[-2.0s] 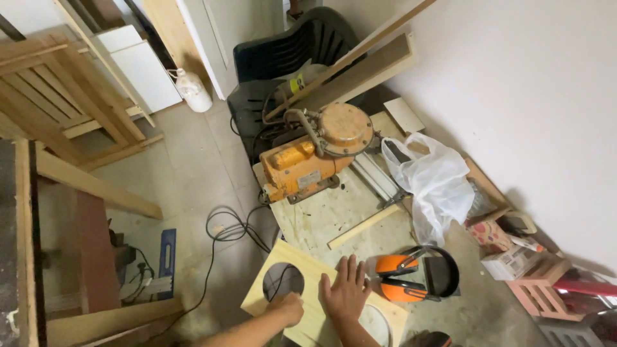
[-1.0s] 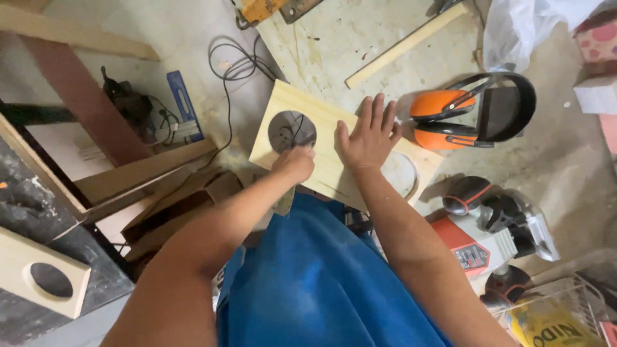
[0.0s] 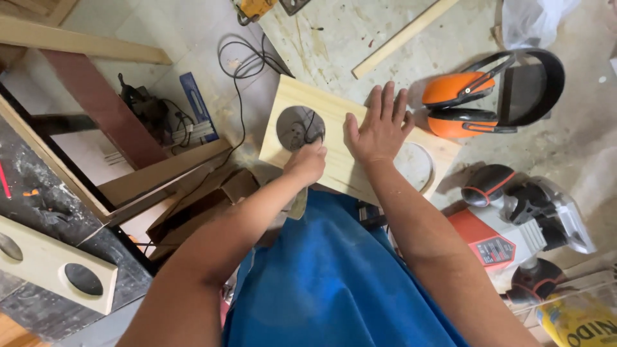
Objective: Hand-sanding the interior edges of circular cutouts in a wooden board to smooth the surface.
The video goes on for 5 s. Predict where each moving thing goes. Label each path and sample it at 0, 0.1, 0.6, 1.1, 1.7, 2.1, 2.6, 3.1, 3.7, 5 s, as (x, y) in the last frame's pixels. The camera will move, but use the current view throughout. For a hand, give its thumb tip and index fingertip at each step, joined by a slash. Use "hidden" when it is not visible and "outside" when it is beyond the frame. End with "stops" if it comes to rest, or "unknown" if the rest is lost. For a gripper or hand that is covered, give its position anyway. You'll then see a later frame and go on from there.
strip of sandpaper: (298, 200) (294, 203) (294, 195) (290, 200) (281, 212) (284, 209) (311, 146) (309, 154) (309, 200) (308, 151)
left hand: (322, 146)/(320, 139) (322, 148)/(320, 141) (321, 146)/(324, 150) (318, 157)/(316, 146) (315, 162)/(314, 146) (314, 161)/(316, 143) (309, 170)/(316, 145) (304, 166)/(314, 150) (328, 139)/(326, 131) (311, 171)/(316, 150)

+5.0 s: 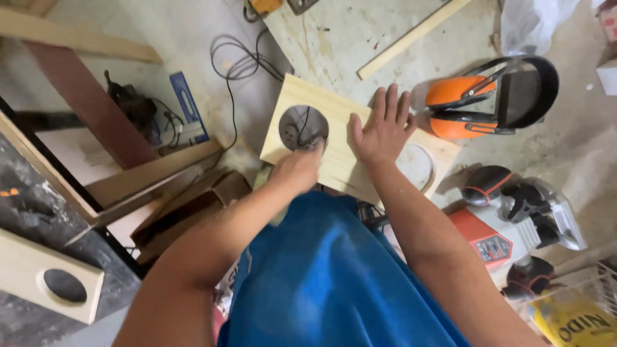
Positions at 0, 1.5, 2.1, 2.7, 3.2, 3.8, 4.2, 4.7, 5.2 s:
strip of sandpaper: (310, 147) (299, 206) (216, 148) (245, 119) (234, 102) (259, 117) (326, 154) (285, 131) (299, 120)
left hand: (314, 167)/(318, 146) (321, 151)/(321, 136) (274, 149)/(282, 133) (279, 155)/(282, 143) (232, 120)/(238, 93) (243, 134)/(254, 94) (251, 140)/(268, 113) (305, 84)/(320, 76) (345, 110)/(363, 136)
right hand: (353, 114)/(381, 88) (352, 113)/(381, 87) (353, 113)/(381, 87) (355, 113)/(381, 89) (353, 113)/(381, 88) (254, 137)/(269, 124) (313, 159)/(308, 162) (269, 135)/(296, 132) (279, 128)/(292, 126)

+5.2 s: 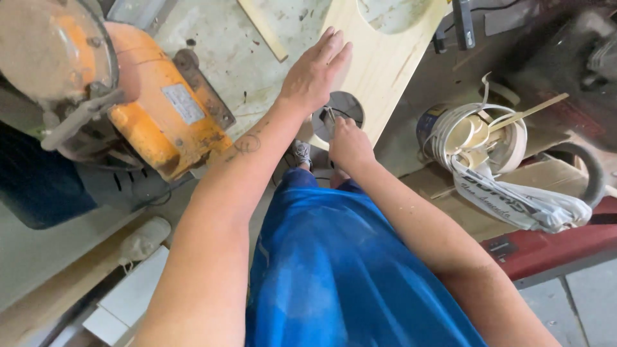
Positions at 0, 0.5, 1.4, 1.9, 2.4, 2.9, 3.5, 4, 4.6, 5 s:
strip of sandpaper: (331, 120) (318, 127) (301, 152) (298, 148) (292, 150) (296, 151) (298, 151) (316, 138) (303, 157) (300, 149)
left hand: (320, 71)/(347, 47) (346, 59)/(363, 34) (344, 63)/(360, 33) stops
right hand: (338, 141)/(337, 128) (312, 145)/(320, 114) (304, 131)/(309, 133) (305, 131)/(306, 133) (303, 132)/(305, 133) (305, 131)/(305, 129) (307, 130)/(309, 131) (316, 146)/(316, 133) (310, 138)/(313, 141) (309, 128)/(310, 130)

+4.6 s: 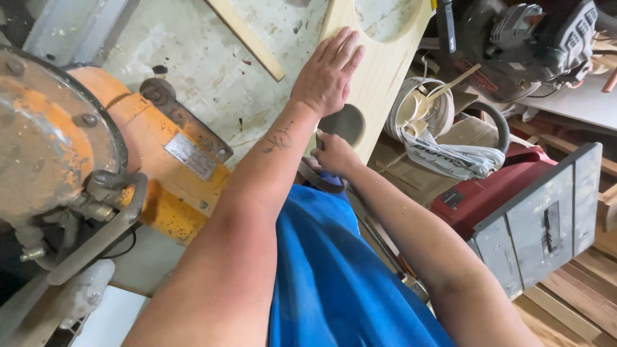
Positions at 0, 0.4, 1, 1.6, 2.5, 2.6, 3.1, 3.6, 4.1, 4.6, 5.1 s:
strip of sandpaper: (314, 175) (316, 171) (316, 166) (315, 171) (323, 151) (324, 149) (373, 174) (384, 175) (321, 159) (341, 153) (326, 138)
left hand: (347, 77)/(363, 46) (347, 79)/(364, 48) (347, 77)/(363, 46) (346, 81)/(362, 49) (347, 78)/(363, 48) (346, 79)/(363, 49) (347, 78)/(365, 49) (406, 154)/(401, 145) (322, 167)/(315, 147) (327, 159)/(338, 138) (312, 150)/(319, 129)
right hand: (317, 155)/(320, 157) (319, 147)/(323, 150) (317, 144)/(322, 147) (318, 150)/(325, 152) (323, 160)/(318, 148) (327, 161)/(321, 152) (382, 190)/(376, 185) (388, 166)/(372, 168) (368, 108)/(372, 86) (351, 81)/(349, 29) (353, 80)/(350, 28)

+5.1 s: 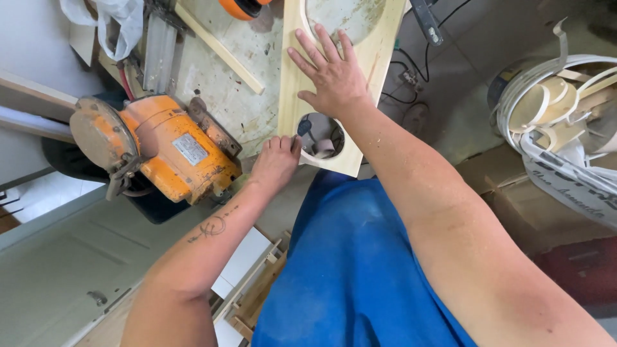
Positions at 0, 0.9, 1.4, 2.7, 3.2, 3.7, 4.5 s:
strip of sandpaper: (307, 145) (268, 160) (315, 143) (322, 151) (326, 156) (319, 176) (326, 153)
left hand: (288, 154)/(298, 136) (299, 153)/(302, 145) (300, 151)/(303, 140) (321, 170)/(326, 166) (322, 171)/(329, 157) (316, 171)/(320, 160) (318, 169)/(322, 161)

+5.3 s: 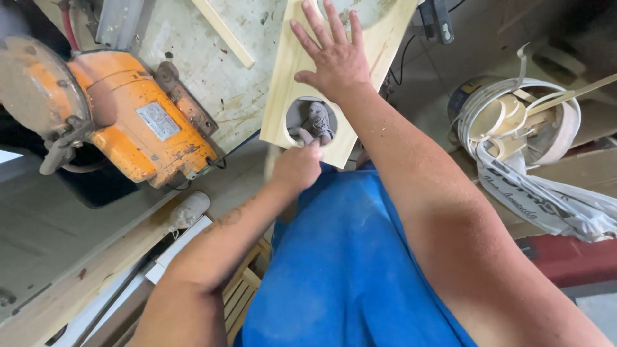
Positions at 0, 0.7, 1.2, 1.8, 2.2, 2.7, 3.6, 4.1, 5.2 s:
strip of sandpaper: (301, 139) (317, 145) (306, 146) (291, 152) (309, 148) (305, 143) (325, 193) (290, 171) (359, 186)
left hand: (305, 155)/(309, 153) (310, 157)/(315, 141) (306, 156)/(309, 139) (309, 159)/(310, 141) (304, 156)/(306, 138) (310, 159)/(314, 147) (337, 156)/(338, 146) (333, 162)/(329, 132) (344, 121)/(329, 108)
right hand: (291, 77)/(290, 21) (292, 77)/(291, 21) (292, 78)/(291, 23) (293, 76)/(291, 20) (295, 77)/(292, 22) (293, 77)/(291, 21) (294, 76)/(292, 20) (295, 74)/(293, 19) (310, 73)/(297, 24)

